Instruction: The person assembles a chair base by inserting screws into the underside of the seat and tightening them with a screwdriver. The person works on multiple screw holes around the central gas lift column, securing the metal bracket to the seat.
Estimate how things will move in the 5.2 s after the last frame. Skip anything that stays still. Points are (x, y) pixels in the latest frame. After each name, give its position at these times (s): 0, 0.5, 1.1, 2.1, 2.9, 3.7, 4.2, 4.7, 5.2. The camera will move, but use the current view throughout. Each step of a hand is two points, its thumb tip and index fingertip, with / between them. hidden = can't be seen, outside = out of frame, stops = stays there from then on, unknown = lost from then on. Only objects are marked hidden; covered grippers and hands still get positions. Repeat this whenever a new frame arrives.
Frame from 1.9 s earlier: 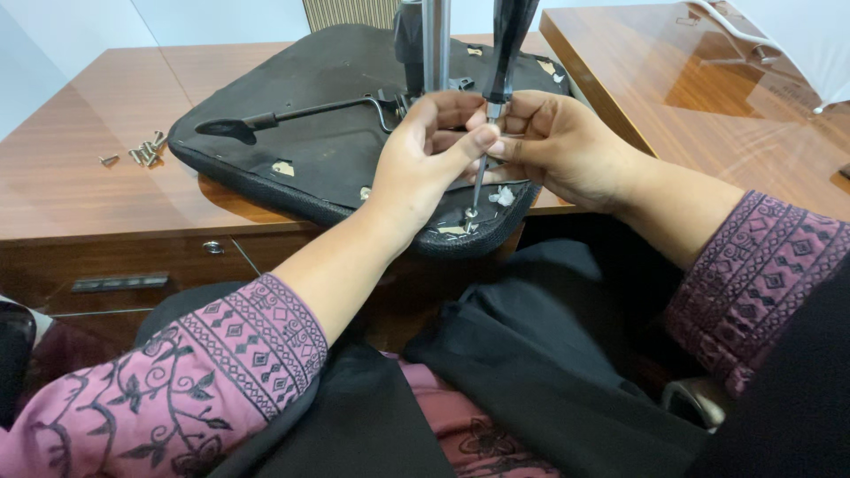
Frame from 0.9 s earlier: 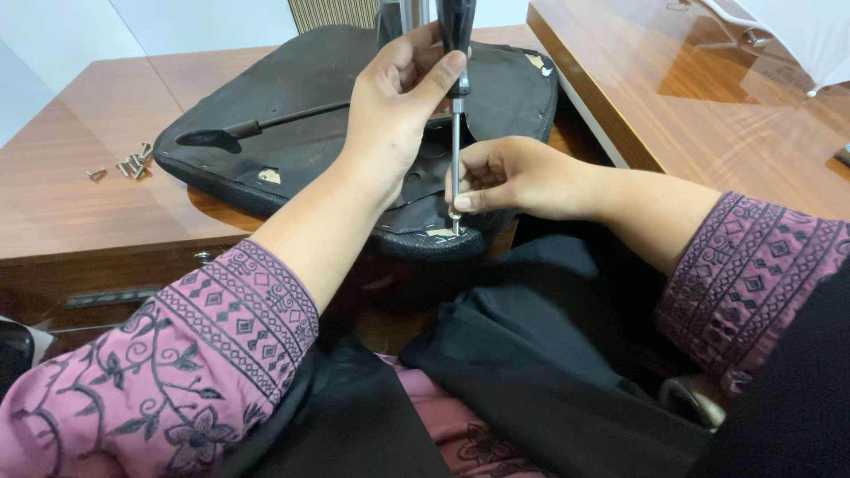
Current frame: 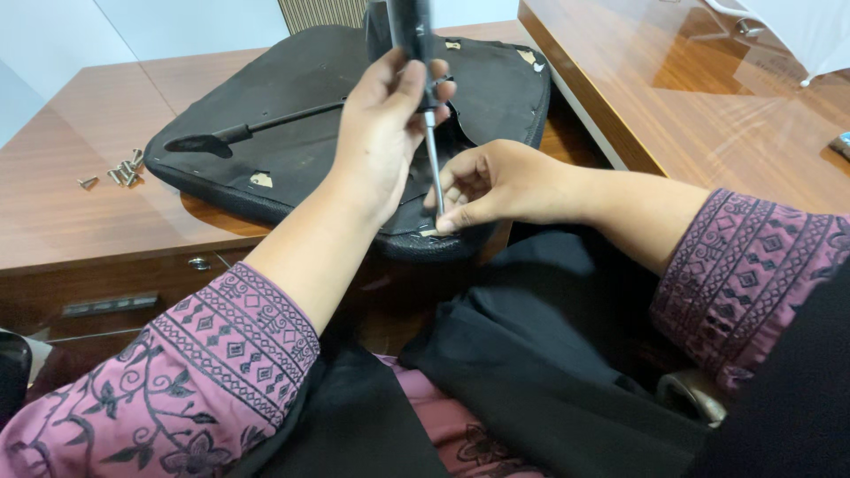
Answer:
black-handled screwdriver: (426, 101) (376, 137) (378, 140) (378, 140) (376, 141) (377, 142) (379, 143) stops
left hand: (412, 69)/(425, 49) (358, 113)/(375, 94) (357, 116)/(373, 102) (359, 116)/(373, 100) (357, 118)/(371, 103) (357, 117)/(371, 104) (358, 118)/(372, 103) (365, 122)/(379, 107) (364, 123)/(377, 107)
right hand: (448, 228)/(435, 215) (452, 229)/(439, 220) (454, 226)/(455, 213) (450, 226)/(452, 215) (457, 208)/(440, 213) (446, 226)/(432, 217) (473, 173)/(455, 164) (814, 36)/(791, 49) unknown

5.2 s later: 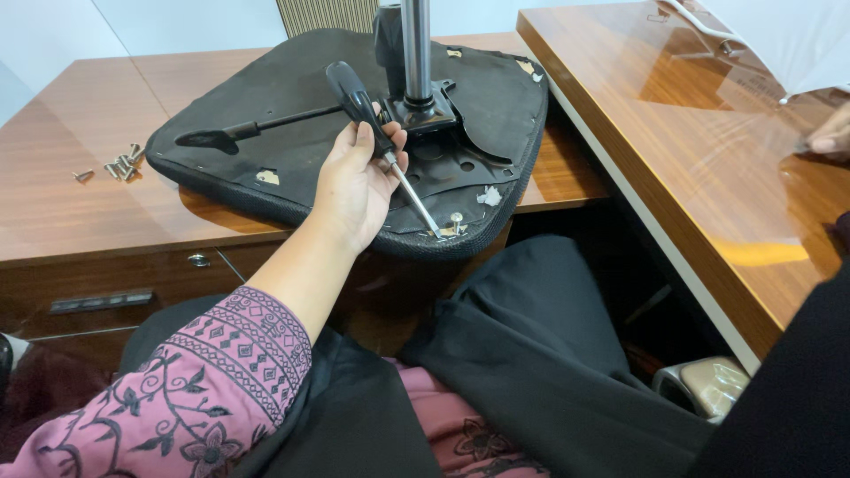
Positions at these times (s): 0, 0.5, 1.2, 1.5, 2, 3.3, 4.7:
black-handled screwdriver: (382, 146) (378, 143) (376, 134) (376, 135) (375, 136) (383, 131) (379, 129)
left hand: (364, 122)/(378, 107) (360, 120)/(374, 105) (359, 113)/(368, 99) (358, 113)/(368, 99) (355, 111)/(366, 97) (354, 115)/(367, 105) (347, 114)/(357, 102)

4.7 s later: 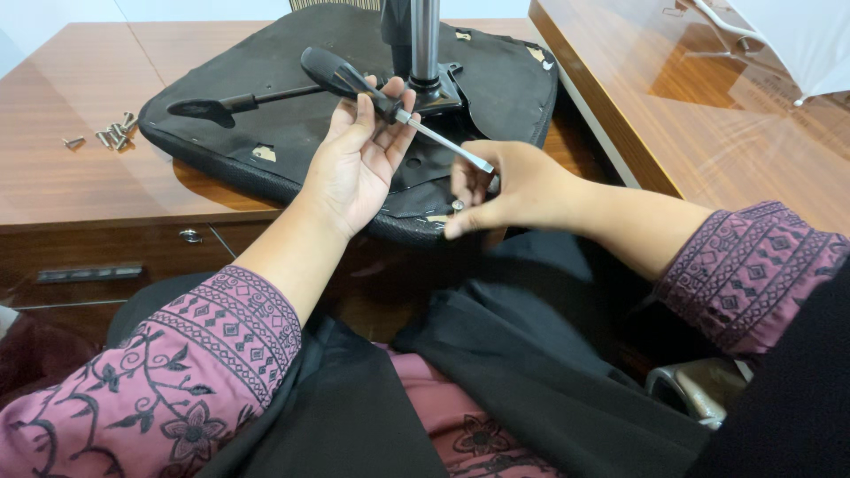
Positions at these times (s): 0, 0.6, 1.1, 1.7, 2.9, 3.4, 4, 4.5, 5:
black-handled screwdriver: (394, 112) (392, 115) (391, 114) (396, 102) (469, 94) (481, 88) (479, 87) (489, 93) (399, 82)
left hand: (362, 95)/(373, 82) (362, 94)/(372, 75) (360, 93)/(373, 69) (371, 73)/(387, 40) (480, 63)/(480, 33) (483, 63)/(486, 52) (491, 64)/(494, 54) (498, 73)/(515, 54) (380, 61)/(401, 49)
right hand: (454, 227)/(458, 203) (461, 226)/(457, 210) (469, 208)/(447, 196) (464, 203)/(447, 197) (462, 213)/(461, 208) (464, 211)/(456, 204) (459, 215)/(462, 209) (463, 220)/(453, 215) (459, 227)/(455, 209)

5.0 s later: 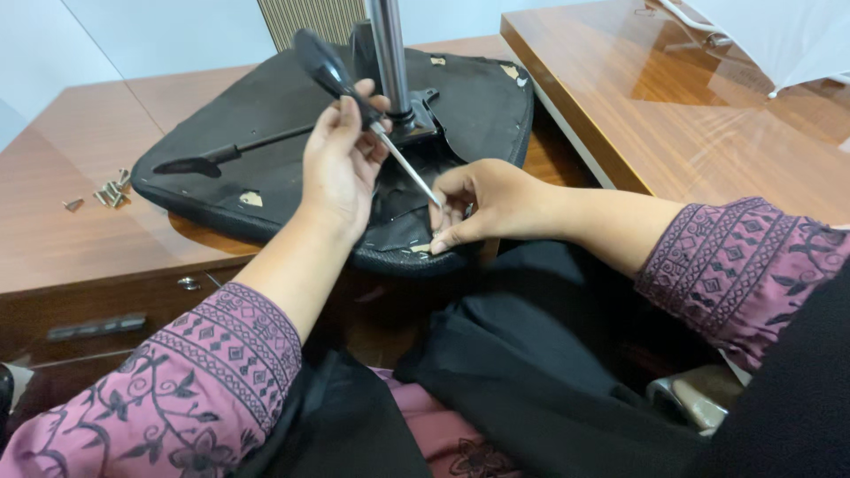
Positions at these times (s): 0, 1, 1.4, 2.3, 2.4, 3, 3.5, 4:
black-handled screwdriver: (368, 117) (344, 140) stops
left hand: (347, 100)/(367, 86) (320, 121)/(342, 117) stops

